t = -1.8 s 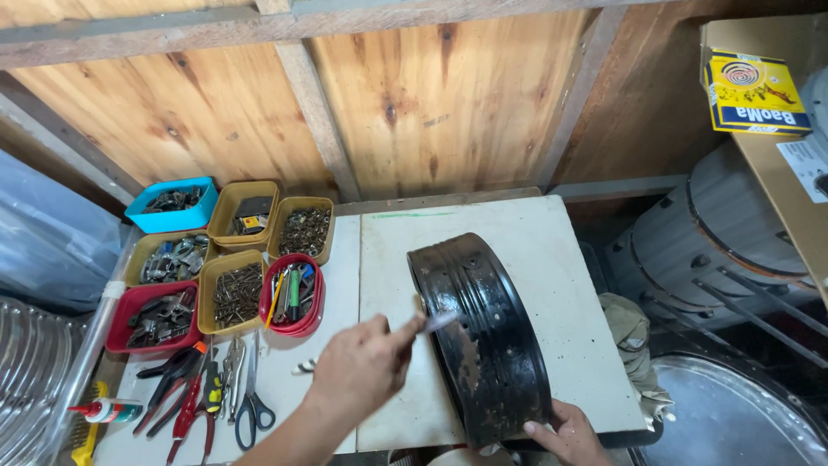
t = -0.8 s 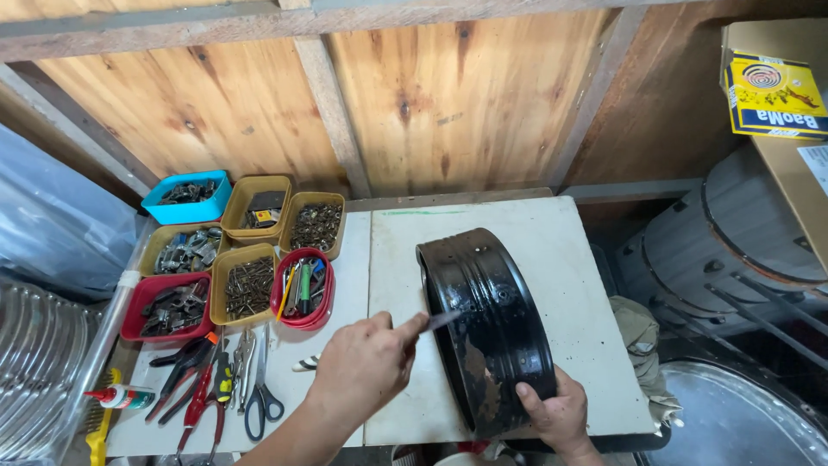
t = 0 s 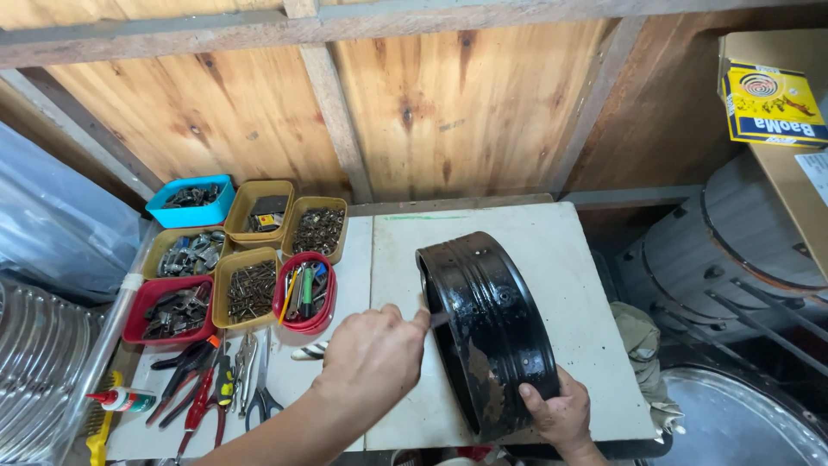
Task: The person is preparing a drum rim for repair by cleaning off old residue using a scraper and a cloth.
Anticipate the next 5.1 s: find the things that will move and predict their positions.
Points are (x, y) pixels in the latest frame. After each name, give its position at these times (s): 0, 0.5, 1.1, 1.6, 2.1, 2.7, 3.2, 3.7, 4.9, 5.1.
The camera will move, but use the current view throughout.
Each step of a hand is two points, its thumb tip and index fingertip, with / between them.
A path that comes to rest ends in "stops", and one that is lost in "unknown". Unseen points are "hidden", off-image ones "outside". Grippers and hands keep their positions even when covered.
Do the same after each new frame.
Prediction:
black metal drum shell: (488, 334) (488, 333) (488, 329) (485, 328) (487, 338) (483, 337) (479, 338) (476, 334) (490, 355) (490, 361)
knife with black-and-white striped handle: (376, 334) (376, 345) (382, 376) (382, 379) (386, 313) (395, 354) (371, 328) (396, 356) (401, 367) (386, 364)
left hand: (402, 337)/(423, 317) (408, 353)/(423, 333) (414, 372)/(431, 347) (412, 382)/(433, 352) (418, 316)/(426, 286) (424, 357)/(441, 323) (407, 329)/(412, 298) (415, 359)/(433, 322) (437, 374)/(447, 336) (425, 364)/(432, 327)
right hand: (524, 383)/(526, 376) (523, 382)/(527, 376) (517, 376)/(522, 377) (514, 368)/(520, 377) (530, 407)/(540, 398) (558, 363)/(559, 337) (535, 387)/(547, 388) (529, 385)/(537, 382) (552, 389)/(560, 362) (543, 374)/(554, 367)

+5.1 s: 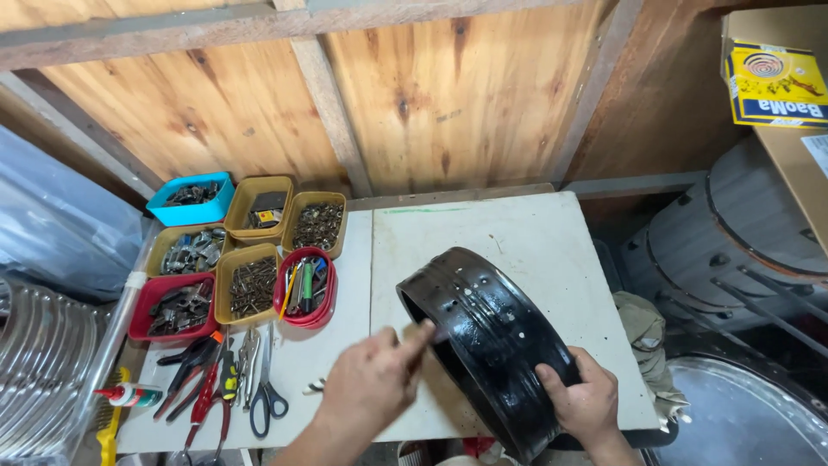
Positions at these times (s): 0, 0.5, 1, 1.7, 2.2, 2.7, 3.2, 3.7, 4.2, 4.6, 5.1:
black metal drum shell: (489, 352) (487, 347) (486, 346) (487, 344) (485, 333) (483, 329) stops
knife with black-and-white striped handle: (383, 357) (380, 368) (371, 370) (386, 359) (407, 360) (416, 357) (419, 351) (426, 352) (425, 362) (419, 365) (394, 338)
left hand: (422, 356)/(429, 319) (416, 371)/(428, 334) (403, 376)/(422, 337) (419, 362)/(437, 325) (426, 365)/(452, 328) (435, 361)/(460, 321) (447, 363)/(466, 320) (449, 358)/(472, 321) (451, 369)/(472, 331) (446, 362)/(464, 327) (425, 342)/(447, 308)
right hand: (543, 365)/(554, 358) (537, 362)/(548, 356) (537, 359)/(548, 354) (537, 361)/(549, 353) (532, 384)/(547, 373) (529, 380)/(545, 369) (528, 379)/(543, 367) (523, 373)/(536, 364) stops

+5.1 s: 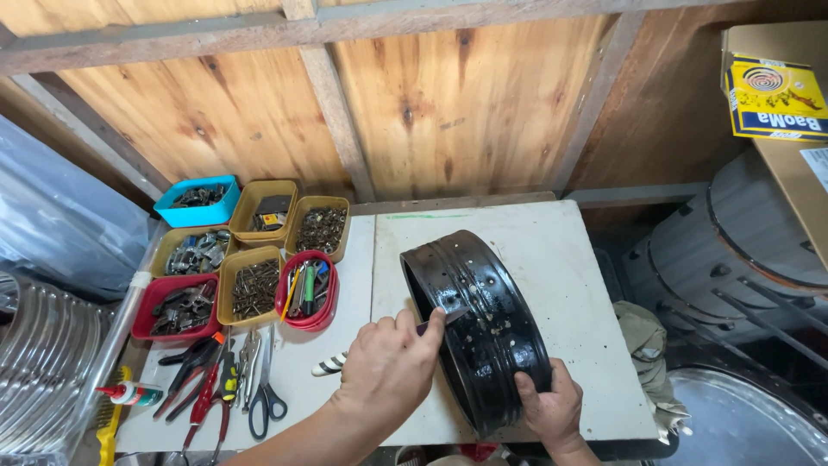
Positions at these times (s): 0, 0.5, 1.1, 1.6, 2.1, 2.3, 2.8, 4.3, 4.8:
knife with black-and-white striped handle: (392, 340) (401, 345) (396, 333) (409, 361) (407, 328) (421, 358) (406, 331) (410, 317) (427, 339)
left hand: (422, 346)/(444, 312) (440, 347)/(449, 310) (440, 337)/(439, 303) (448, 358)/(455, 323) (447, 337)/(448, 298) (470, 369)/(460, 323) (443, 335)/(453, 301) (435, 325)/(461, 289) (450, 346)/(473, 308)

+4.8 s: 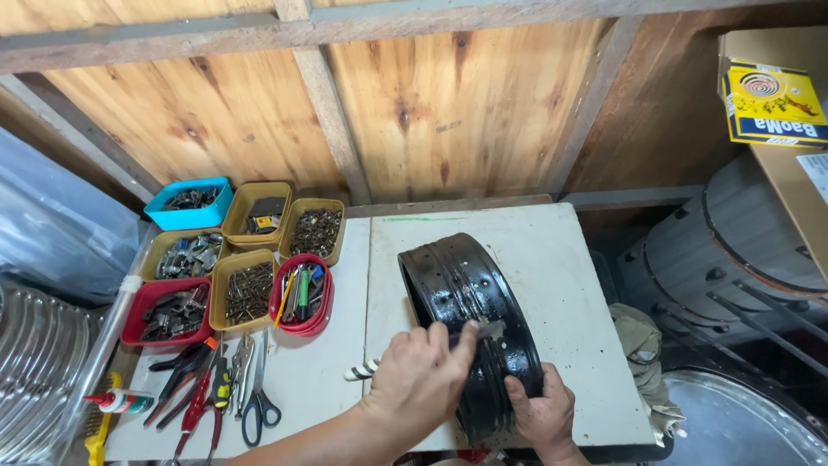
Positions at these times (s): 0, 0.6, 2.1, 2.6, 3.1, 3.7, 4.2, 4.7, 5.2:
knife with black-and-white striped handle: (424, 351) (412, 328) (440, 346) (432, 312) (443, 357) (412, 339) (420, 344) (418, 329) (442, 353)
left hand: (448, 358)/(471, 319) (433, 339)/(463, 299) (470, 347)/(487, 313) (471, 321)/(468, 299) (475, 362)/(488, 333) (432, 352)/(464, 312) (436, 350)/(466, 312) (440, 341)/(469, 305) (460, 360)/(488, 325)

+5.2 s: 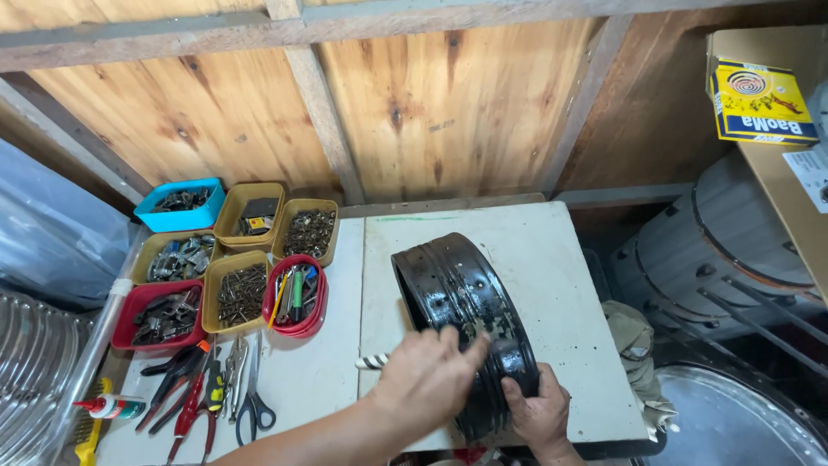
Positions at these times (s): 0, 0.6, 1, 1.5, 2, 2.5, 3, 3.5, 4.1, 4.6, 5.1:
black metal drum shell: (466, 334) (450, 330) (448, 326) (444, 309) (442, 303) (442, 303) (442, 309) (452, 339) stops
knife with black-and-white striped handle: (436, 352) (392, 328) (394, 331) (408, 361) (402, 338) (408, 368) (387, 338) (375, 333) (387, 331) (402, 345) (399, 333)
left hand: (454, 359)/(482, 324) (413, 340)/(443, 300) (412, 343)/(440, 301) (422, 368)/(455, 333) (419, 350)/(449, 315) (423, 371)/(454, 338) (403, 342)/(434, 309) (402, 343)/(417, 303) (407, 345)/(436, 307) (418, 357)/(451, 315) (419, 335)/(446, 301)
right hand: (507, 380)/(520, 376) (474, 426)/(487, 398) (500, 440)/(507, 384) (479, 395)/(478, 372) (475, 388)/(475, 366) (476, 389)/(475, 366) (478, 394)/(476, 375) (483, 439)/(472, 420) (465, 423)/(474, 392) (465, 424)/(469, 393) (466, 422)/(470, 399)

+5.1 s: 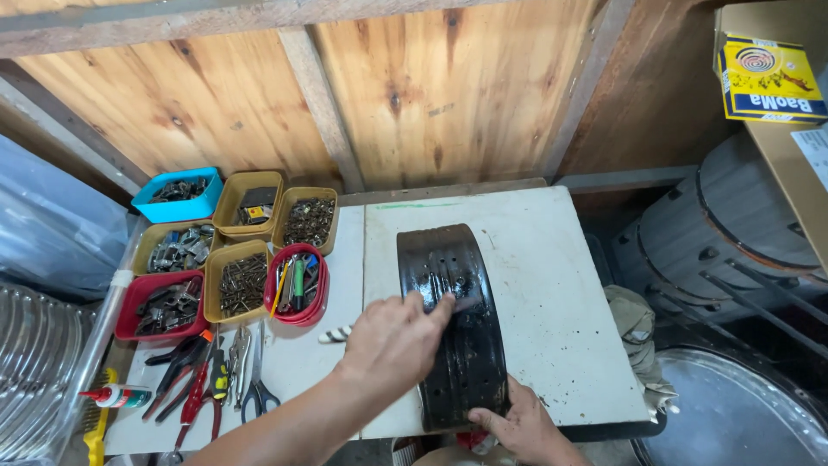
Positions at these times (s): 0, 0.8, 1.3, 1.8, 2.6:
black metal drum shell: (454, 328) (453, 329) (436, 316) (425, 322) (478, 304)
knife with black-and-white striped handle: (401, 320) (403, 321) (387, 355) (376, 396) (361, 304)
left hand: (422, 322)/(449, 287) (433, 319)/(447, 294) (412, 357)/(432, 315) (396, 394)/(416, 355) (395, 297)/(397, 302)
right hand: (469, 408)/(473, 385) (467, 411)/(475, 385) (457, 387)/(455, 374) (486, 295)/(470, 267) (475, 353)/(473, 322)

